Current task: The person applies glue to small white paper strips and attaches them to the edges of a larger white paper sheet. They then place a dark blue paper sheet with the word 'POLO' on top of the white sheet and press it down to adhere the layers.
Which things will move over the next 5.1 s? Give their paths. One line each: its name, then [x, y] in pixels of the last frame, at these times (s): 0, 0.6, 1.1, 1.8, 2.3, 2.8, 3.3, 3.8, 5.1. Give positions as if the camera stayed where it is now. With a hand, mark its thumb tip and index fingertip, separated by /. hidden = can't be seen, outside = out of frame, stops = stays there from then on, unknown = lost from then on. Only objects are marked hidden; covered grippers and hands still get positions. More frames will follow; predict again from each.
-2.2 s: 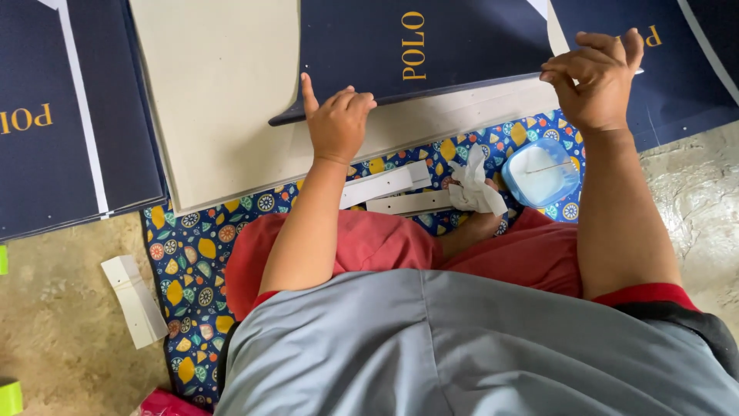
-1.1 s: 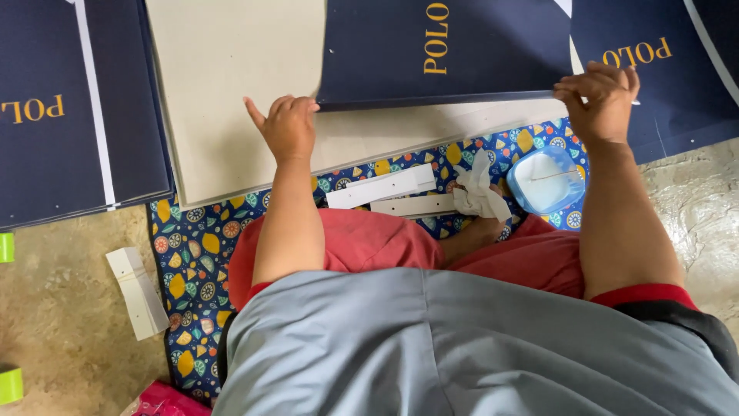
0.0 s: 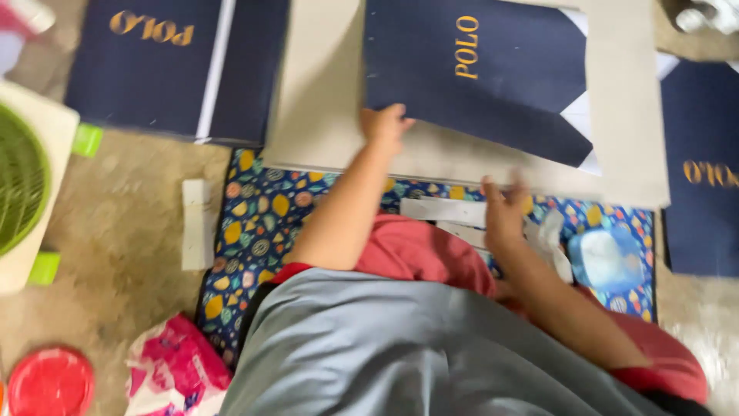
navy POLO paper bag: [476, 72] [389, 65] [334, 19] [141, 38] [135, 50] [388, 51] stops
white paper strip with holes: [445, 210] [445, 210] [445, 210] [445, 210] [445, 210] [445, 210] [445, 210] [490, 171] [647, 149]
left hand: [400, 103]/[386, 105] [300, 95]/[299, 114] [294, 81]/[284, 58] [169, 117]/[152, 112] [167, 118]/[144, 110] [231, 85]/[208, 73] [482, 142]/[496, 120] [455, 184]/[466, 163] [604, 161]/[585, 140]
right hand: [486, 176]/[518, 172] [438, 153]/[439, 159] [389, 153]/[395, 148] [254, 95]/[271, 72] [248, 122]/[243, 100] [353, 111]/[343, 97] [550, 173]/[544, 161] [520, 184]/[512, 169] [648, 162]/[651, 157]

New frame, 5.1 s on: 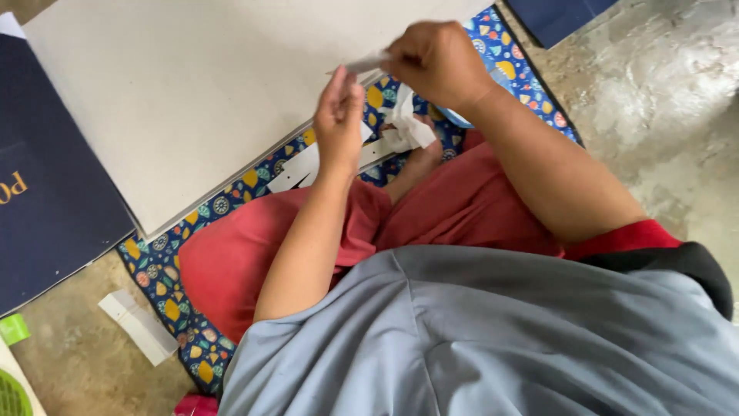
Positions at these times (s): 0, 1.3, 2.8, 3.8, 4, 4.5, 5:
white paper strip with holes: [367, 65] [397, 75] [398, 78] [396, 80] [397, 78] [397, 70] [400, 71]
thin glue applicator stick: hidden [479, 90] [481, 68] [473, 60] [483, 63] [450, 45] [418, 79]
left hand: [359, 91]/[343, 71] [379, 106]/[373, 102] [380, 107]/[383, 82] [379, 108]/[383, 82] [379, 107]/[382, 80] [370, 113]/[378, 74] [363, 121]/[374, 78]
right hand: [392, 63]/[390, 58] [497, 82]/[502, 80] [469, 43]/[484, 60] [472, 35]/[476, 51] [482, 42]/[483, 46] [508, 12]/[512, 21] [456, 68]/[462, 63]

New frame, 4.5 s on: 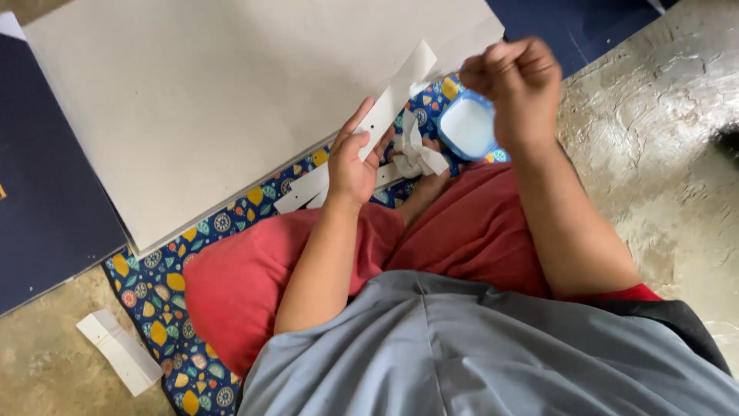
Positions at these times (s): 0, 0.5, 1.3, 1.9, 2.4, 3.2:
thin glue applicator stick: [443, 79] [415, 107] [432, 92] [421, 112] [412, 121] [414, 117]
right hand: [493, 50]/[497, 58] [449, 99]/[454, 94] [464, 87]/[477, 88] [451, 108]/[459, 104] [442, 108]/[440, 101] [443, 108]/[453, 105]

